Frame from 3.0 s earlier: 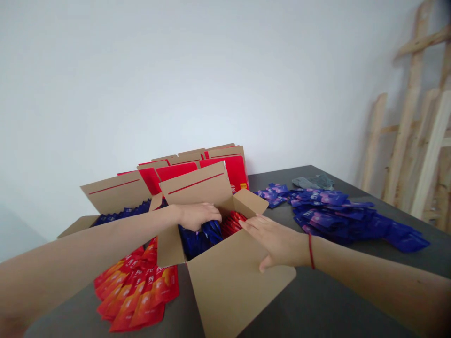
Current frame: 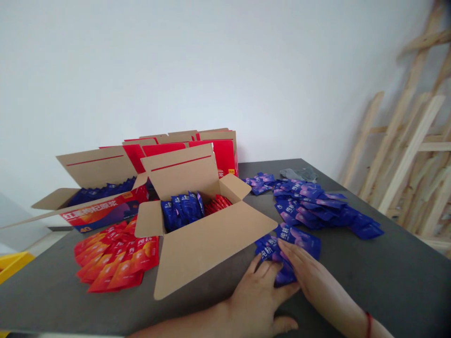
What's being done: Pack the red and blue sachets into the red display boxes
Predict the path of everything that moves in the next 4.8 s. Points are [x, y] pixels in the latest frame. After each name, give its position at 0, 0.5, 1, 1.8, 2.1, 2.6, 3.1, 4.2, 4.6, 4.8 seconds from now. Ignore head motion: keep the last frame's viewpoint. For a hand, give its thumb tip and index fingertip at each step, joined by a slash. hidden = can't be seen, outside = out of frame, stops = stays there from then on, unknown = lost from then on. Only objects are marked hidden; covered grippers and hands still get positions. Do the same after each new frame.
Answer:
bunch of blue sachets: [280, 256] [285, 266] [291, 264] [291, 266] [291, 261] [292, 263] [293, 263] [292, 258] [287, 258] [284, 261]
left hand: [303, 336]/[302, 286] [279, 267]/[282, 244] [295, 287]/[298, 264] [299, 300]/[295, 250] [301, 299]/[300, 261] [301, 300]/[299, 260] [300, 298]/[298, 261] [303, 303]/[308, 266] [304, 304]/[310, 267] [265, 247]/[267, 241]
right hand: [297, 265]/[279, 247] [287, 283]/[284, 250] [302, 253]/[295, 234] [302, 258]/[292, 246] [294, 228]/[284, 216] [293, 225]/[286, 219] [297, 223]/[291, 223] [312, 229]/[297, 223] [298, 252]/[294, 243] [297, 262]/[297, 244]

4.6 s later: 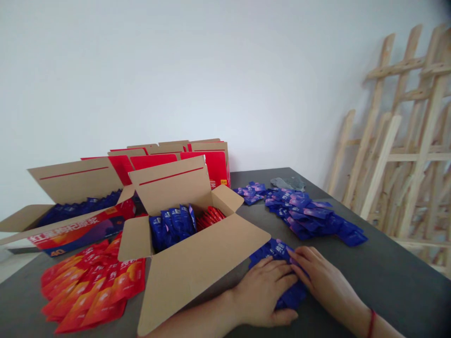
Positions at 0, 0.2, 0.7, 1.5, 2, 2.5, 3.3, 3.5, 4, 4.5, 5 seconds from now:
bunch of blue sachets: [282, 272] [279, 276] [277, 274] [276, 265] [281, 278] [333, 297] [211, 207] [209, 211] [195, 221] [199, 222] [196, 217]
bunch of blue sachets: hidden hidden hidden hidden hidden hidden hidden hidden hidden [297, 222] [284, 246]
left hand: [301, 323]/[304, 282] [260, 263]/[262, 256] [276, 264]/[269, 257] [287, 293]/[267, 241] [301, 317]/[275, 251] outside/[335, 273] [210, 214]/[218, 204] [205, 216]/[211, 209] [186, 220]/[205, 221] [189, 216]/[218, 206] outside/[301, 334]
right hand: [292, 265]/[288, 255] [292, 275]/[291, 256] [282, 286]/[288, 258] [282, 283]/[287, 253] [279, 301]/[278, 257] [302, 324]/[306, 255] [255, 243]/[234, 235] [255, 248]/[236, 242] [257, 246]/[237, 239] [294, 218]/[297, 204] [290, 256]/[286, 240]

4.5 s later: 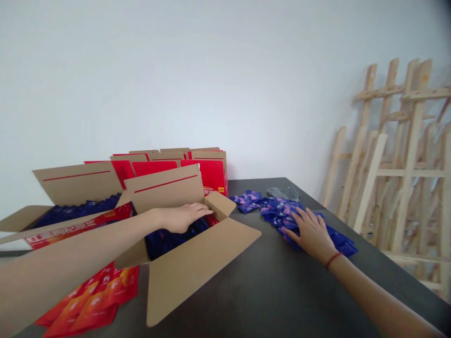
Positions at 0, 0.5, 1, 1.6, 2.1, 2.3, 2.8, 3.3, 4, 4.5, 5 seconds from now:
bunch of blue sachets: [290, 231] [277, 254] [280, 258] [268, 272] [275, 274] [275, 274] [273, 272] [272, 271] [271, 279] [270, 278] [275, 278]
left hand: [186, 222]/[214, 213] outside [292, 295]/[283, 263] outside/[282, 297] [262, 296]/[269, 276] [280, 322]/[284, 288] [284, 329]/[287, 297] [284, 309]/[282, 287] [293, 337]/[286, 302] [286, 324]/[287, 286] [285, 323]/[295, 300]
right hand: [288, 227]/[291, 213] [283, 265]/[280, 249] [291, 274]/[288, 251] [290, 277]/[283, 260] [275, 297]/[267, 278] [289, 302]/[281, 276] [300, 288]/[291, 270] [290, 295]/[283, 274] [298, 290]/[293, 270] [296, 306]/[284, 282] [301, 252]/[291, 237]

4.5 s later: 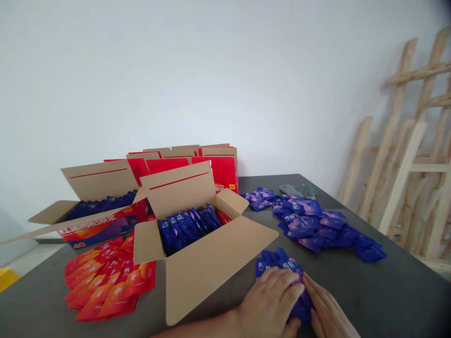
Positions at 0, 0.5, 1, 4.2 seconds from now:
bunch of blue sachets: [284, 279] [290, 280] [289, 280] [210, 186]
left hand: [303, 329]/[304, 289] [302, 327]/[313, 304] [304, 326]/[315, 308] [215, 196]/[218, 182]
right hand: [313, 309]/[299, 283] [318, 253]/[307, 237] [318, 280]/[313, 268] [204, 227]/[206, 220]

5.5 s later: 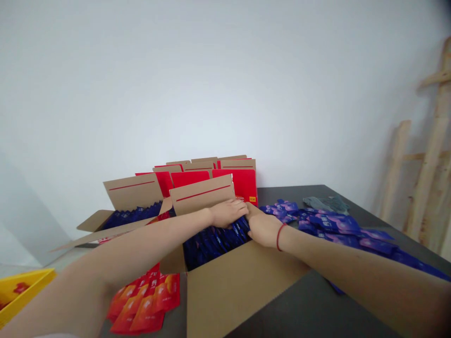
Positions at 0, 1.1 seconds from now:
bunch of blue sachets: [240, 228] [233, 236]
left hand: [231, 225]/[247, 217] [242, 229]/[244, 227]

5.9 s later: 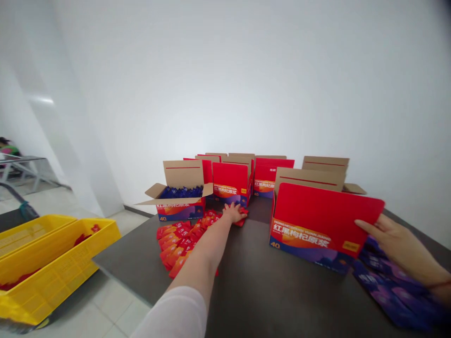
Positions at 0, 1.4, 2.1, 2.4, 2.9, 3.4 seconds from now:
empty red display box: [317, 228] [305, 209] stops
bunch of red sachets: [238, 217] [266, 297] [284, 302] [282, 301] [270, 293] [266, 286]
red sachet: hidden [336, 322] [353, 327] [321, 312] [327, 321] [284, 289]
left hand: [250, 219]/[247, 213] [264, 336]/[273, 281] [283, 332]/[287, 285] outside/[302, 316] [283, 336]/[289, 302] [274, 325]/[276, 278]
right hand: [356, 221]/[350, 215] [347, 312]/[323, 296] [294, 291]/[276, 271] [327, 327]/[309, 295] [326, 302]/[324, 322] [284, 305]/[280, 295]

